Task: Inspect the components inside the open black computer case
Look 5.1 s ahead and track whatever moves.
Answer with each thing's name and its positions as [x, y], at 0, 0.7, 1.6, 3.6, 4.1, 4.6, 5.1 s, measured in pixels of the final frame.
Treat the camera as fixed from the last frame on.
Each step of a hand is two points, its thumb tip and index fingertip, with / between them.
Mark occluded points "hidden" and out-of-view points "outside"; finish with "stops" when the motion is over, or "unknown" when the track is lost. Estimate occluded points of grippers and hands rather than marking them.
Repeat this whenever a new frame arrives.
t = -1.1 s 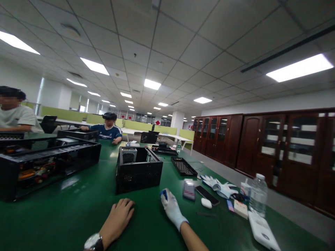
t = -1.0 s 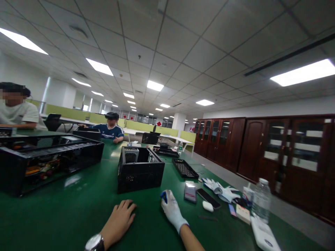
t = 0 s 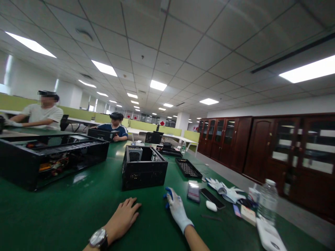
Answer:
open black computer case with round CPU fan: [144, 167] [147, 166] hidden [130, 227] [140, 219] [133, 210] [131, 172]
left hand: [137, 212]/[141, 204] [150, 161]/[144, 164] unknown
right hand: [172, 201]/[165, 193] [177, 193]/[174, 187] [176, 192]/[174, 187] [146, 194]/[142, 190] unknown

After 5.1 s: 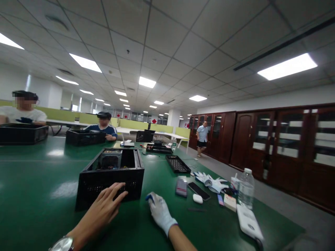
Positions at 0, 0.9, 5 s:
open black computer case with round CPU fan: [113, 178] [111, 181] [101, 222]
left hand: [114, 206]/[125, 195] [113, 226]/[121, 217] outside
right hand: [151, 208]/[145, 202] [158, 207]/[151, 200] unknown

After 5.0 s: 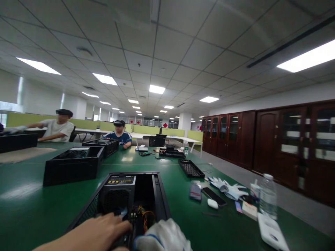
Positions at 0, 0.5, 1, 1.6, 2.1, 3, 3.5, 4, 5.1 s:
open black computer case with round CPU fan: [128, 209] [124, 215] [120, 221] [147, 168] [147, 168] [151, 169] [148, 190] [138, 229] [132, 223]

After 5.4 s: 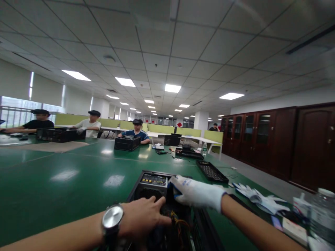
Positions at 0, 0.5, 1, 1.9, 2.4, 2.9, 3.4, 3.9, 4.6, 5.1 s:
open black computer case with round CPU fan: [165, 213] [169, 211] [163, 218] [170, 229] [131, 219] [106, 213] [81, 188] stops
left hand: outside/[174, 223] outside/[161, 220] [131, 241]/[166, 206] outside unknown

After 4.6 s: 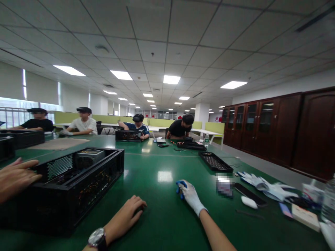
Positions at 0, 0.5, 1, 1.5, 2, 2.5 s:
left hand: [142, 211]/[147, 210] [141, 210]/[145, 211] [141, 211]/[145, 211] [140, 211]/[145, 210] [136, 214]/[142, 211] [137, 222]/[145, 214]
right hand: [179, 184]/[177, 184] [182, 189]/[177, 186] [185, 187]/[179, 184] [178, 187]/[175, 175] [181, 193]/[174, 186] [179, 194]/[172, 191]

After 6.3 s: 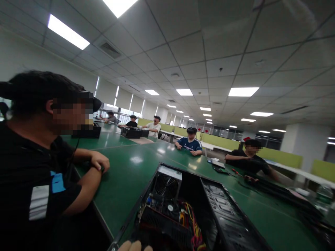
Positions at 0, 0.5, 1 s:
open black computer case with metal drive bays: hidden [149, 163] [145, 153]

